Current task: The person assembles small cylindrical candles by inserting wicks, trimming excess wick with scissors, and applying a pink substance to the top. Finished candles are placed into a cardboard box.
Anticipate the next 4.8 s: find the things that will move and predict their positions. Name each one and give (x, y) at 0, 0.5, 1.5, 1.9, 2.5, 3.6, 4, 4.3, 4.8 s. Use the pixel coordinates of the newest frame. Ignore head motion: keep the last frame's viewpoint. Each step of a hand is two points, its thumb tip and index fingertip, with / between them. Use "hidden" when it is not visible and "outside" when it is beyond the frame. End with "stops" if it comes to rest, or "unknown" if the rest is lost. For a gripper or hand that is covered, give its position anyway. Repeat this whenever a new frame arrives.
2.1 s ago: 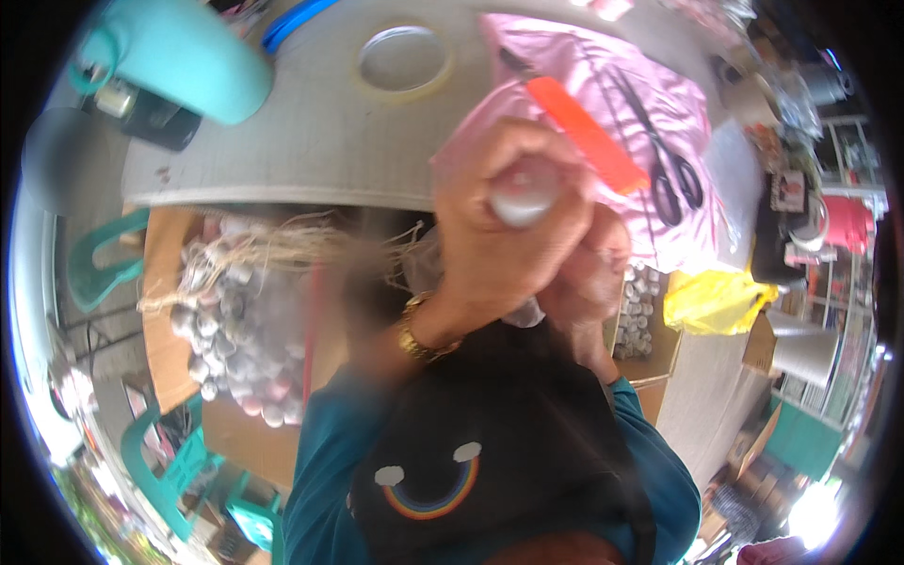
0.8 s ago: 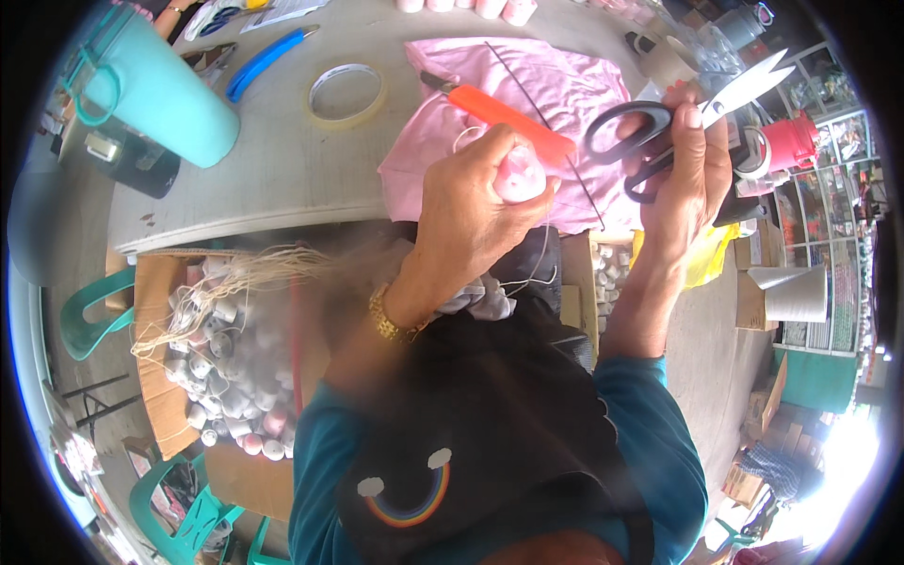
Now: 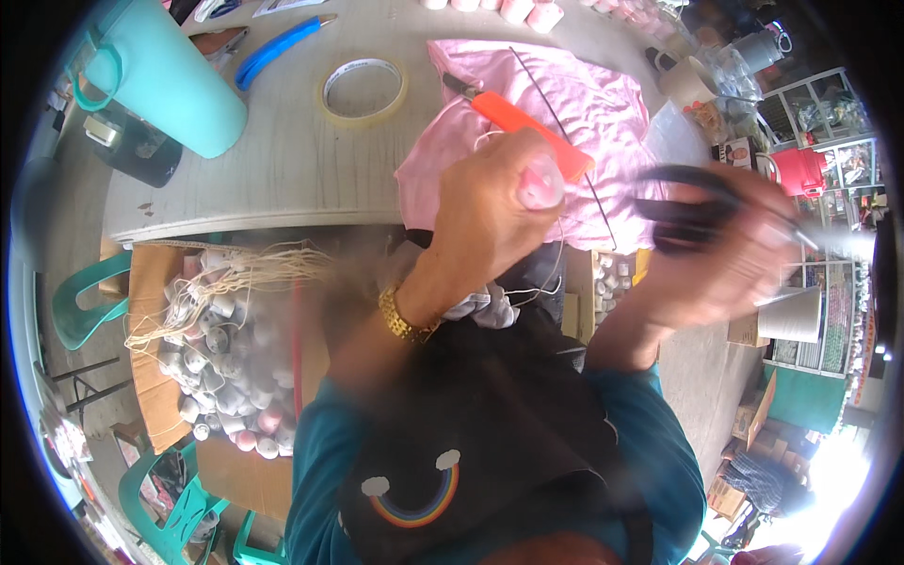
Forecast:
small pink candle: (540, 184) (537, 185) (625, 204) (685, 249) (700, 291) (703, 284) (699, 281) (688, 277) (688, 276)
black-handled scissors: (734, 219) (633, 126) (625, 137) stops
orange utility knife: (523, 127) (523, 127) (661, 257) (684, 280) (701, 305) (717, 323) (710, 320) (714, 322) (707, 319)
white wick string: (557, 257) (563, 248) (532, 137) (620, 167) (662, 201) (668, 189) (660, 189) (656, 198) (649, 184)
left hand: (555, 191)/(551, 159) (552, 180)/(555, 171) (615, 215)/(641, 182) (674, 245)/(694, 234) (690, 280)/(707, 276) (692, 268)/(724, 264) (690, 268)/(721, 264) (677, 278)/(708, 266) (672, 266)/(704, 262)
right hand: (765, 195)/(728, 149) (634, 110)/(636, 116) (668, 252)/(636, 204) (690, 282)/(685, 232) (701, 311)/(695, 282) (699, 293)/(710, 287) (698, 289)/(700, 287) (706, 294)/(700, 293) (691, 286)/(698, 284)

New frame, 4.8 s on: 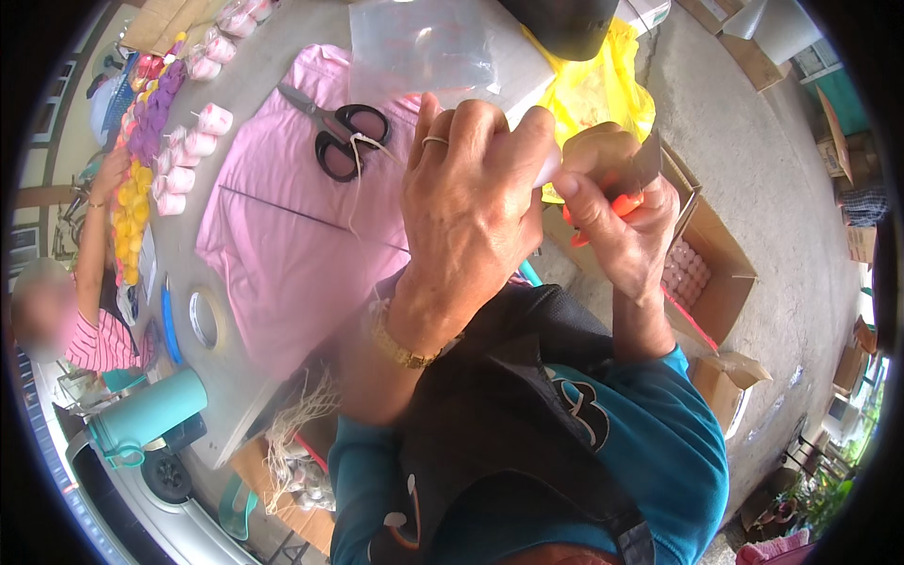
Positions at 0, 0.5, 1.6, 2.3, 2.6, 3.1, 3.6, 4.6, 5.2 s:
small pink candle: (545, 165) (535, 168) (439, 198) (460, 224) (483, 229) (494, 224) (504, 230) (486, 232) (247, 299)
orange utility knife: (619, 203) (635, 200) (469, 227) (530, 239) (548, 239) (552, 235) (552, 226) (600, 245) (286, 139)
white wick string: (359, 162) (380, 167) hidden hidden hidden hidden hidden hidden (317, 256)
left hand: (519, 170)/(542, 128) (546, 179)/(548, 134) (447, 216)/(422, 170) (447, 253)/(485, 169) (457, 255)/(495, 191) (478, 243)/(501, 197) (490, 254)/(511, 201) (458, 228)/(471, 184) (270, 284)/(220, 289)
right hand: (552, 180)/(568, 163) (605, 164)/(596, 166) (441, 259)/(458, 154) (515, 279)/(505, 189) (539, 275)/(524, 202) (542, 277)/(528, 187) (545, 253)/(533, 195) (568, 169)/(566, 172) (240, 207)/(231, 172)

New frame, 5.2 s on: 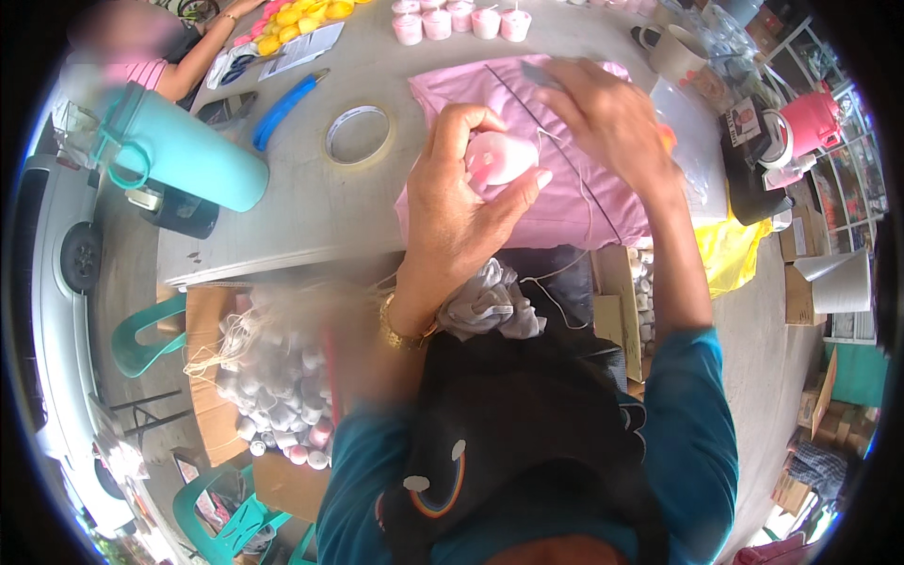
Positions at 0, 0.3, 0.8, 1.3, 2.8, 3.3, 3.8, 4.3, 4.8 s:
small pink candle: (500, 158) (489, 162) (472, 167) (476, 159) (472, 175) (451, 167) (458, 159) (500, 0) hidden
black-handled scissors: (616, 126) (616, 126) (610, 115) (664, 143) (570, 219) (634, 142) (592, 110) stops
orange utility knife: (600, 106) (498, 88) (509, 81) stops
white wick string: (582, 191) (509, 157) (562, 212) (569, 208) (556, 173) (441, 138) stops
left hand: (532, 170)/(494, 128) (465, 169)/(450, 154) (445, 147)/(464, 128) (442, 132)/(486, 107) (439, 135)/(509, 106) (426, 138)/(475, 108) (431, 129)/(433, 93) (458, 148)/(447, 98) (465, 136)/(458, 94)
right hand: (538, 102)/(545, 75) (518, 95)/(513, 77) (619, 145)/(621, 134) (684, 168)/(687, 133) (603, 272)/(588, 226) (638, 169)/(648, 149) (481, 173)/(451, 126) (490, 3)/outside (483, 18)/outside

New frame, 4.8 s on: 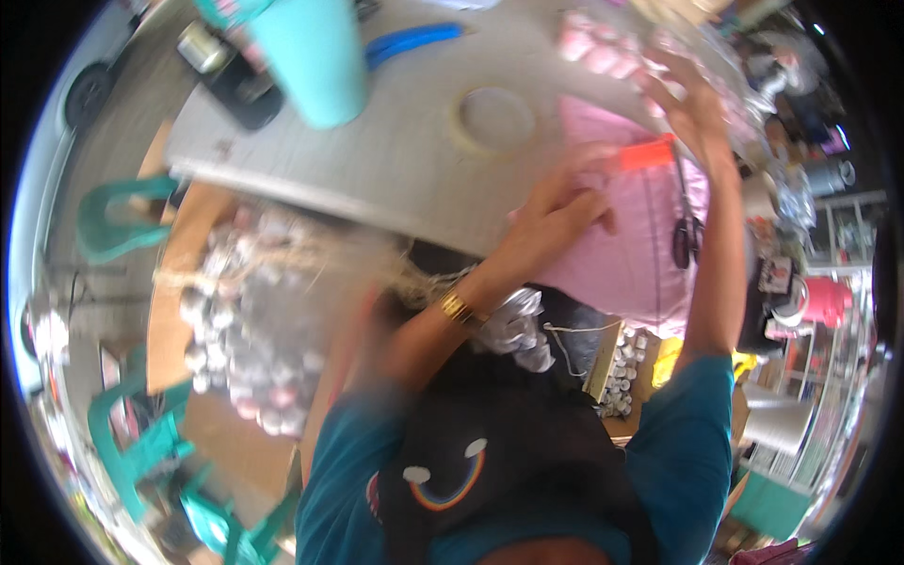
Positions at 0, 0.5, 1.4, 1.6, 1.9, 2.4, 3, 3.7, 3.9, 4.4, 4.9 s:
small pink candle: hidden hidden (260, 378) (386, 299) (510, 289) (566, 325) (528, 216) (473, 144) (463, 156) (543, 184) (568, 196)
grey wiping rag: (511, 325) (511, 325) (484, 315) (496, 330) (573, 325) (586, 344) (518, 354) stops
white wick string: (570, 171) (570, 171) (570, 171) (570, 171) (570, 171) (570, 171) (570, 171) (577, 187) (580, 193) (587, 211) (596, 215)
left hand: (605, 190)/(616, 147) (349, 165)/(358, 138) (255, 353)/(259, 358) (339, 294)/(368, 267) (506, 267)/(536, 263) (578, 287)/(596, 317) (520, 157)/(569, 196) (440, 71)/(488, 59) (441, 130)/(455, 91) (520, 152)/(543, 153) (548, 171)/(563, 159)
right hand: (645, 82)/(653, 56) (625, 228)/(616, 207) (489, 349)/(479, 329) (516, 346)/(502, 331) (557, 374)/(592, 355) (653, 294)/(641, 272) (559, 330)/(562, 319) (566, 176)/(562, 160) (553, 164)/(555, 150) (598, 218)/(607, 212) (601, 220)/(617, 221)

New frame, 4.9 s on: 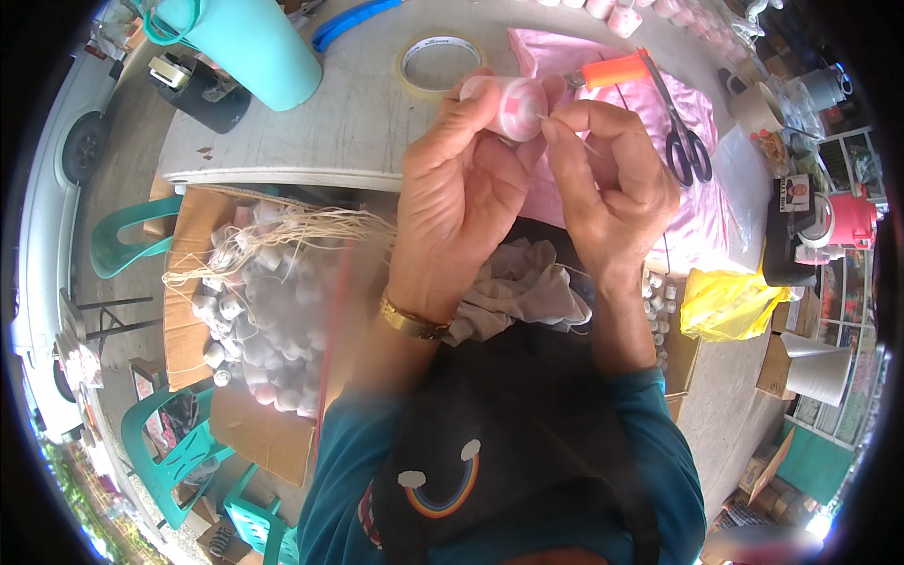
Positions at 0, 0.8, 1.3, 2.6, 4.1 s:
small pink candle: (508, 106) (511, 111) (539, 122) (581, 159) (567, 213)
white wick string: (544, 119) (556, 142) (582, 168) (589, 161) (552, 273)
left hand: (477, 85)/(494, 71) (528, 115)/(492, 57) (574, 143)/(515, 58) (593, 186)/(592, 83) (595, 177)/(608, 165)
right hand: (553, 124)/(567, 118) (557, 152)/(567, 120) (575, 167)/(592, 135) (628, 159)/(626, 141) (595, 184)/(611, 183)

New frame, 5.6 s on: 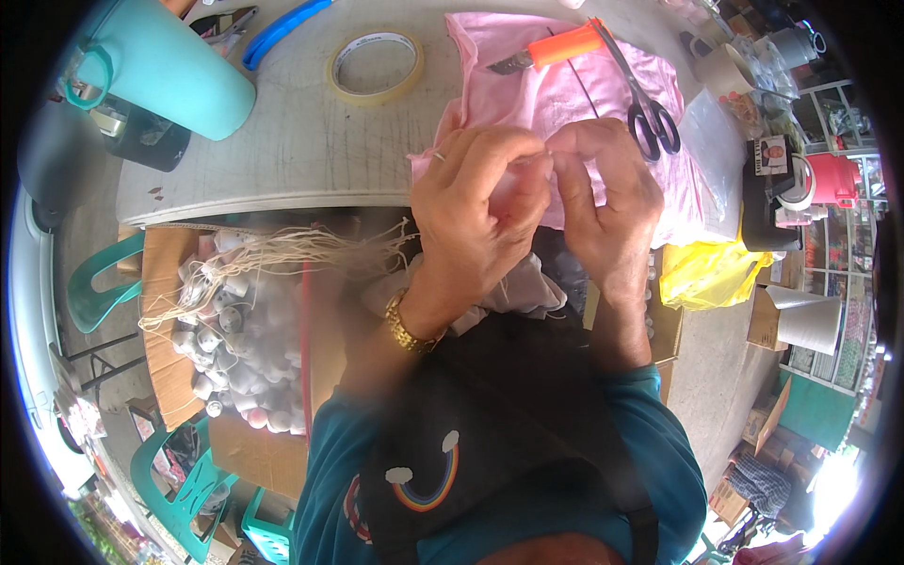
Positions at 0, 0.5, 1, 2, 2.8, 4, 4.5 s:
small pink candle: (511, 186) (496, 174) (481, 163) (477, 198) hidden (403, 124) (450, 154)
white wick string: (548, 153) (544, 141) (529, 137) (557, 152) (531, 160) (480, 196) hidden
left hand: (537, 165)/(537, 143) (526, 153)/(532, 138) (519, 156)/(514, 138) (515, 173)/(538, 159) (498, 174)/(518, 153) (457, 108)/(422, 70) (531, 134)/(462, 110)
right hand: (556, 155)/(559, 143) (560, 152)/(558, 137) (541, 146)/(546, 135) (560, 162)/(565, 148) (532, 173)/(546, 147) (517, 238)/(498, 217) (633, 157)/(617, 166)

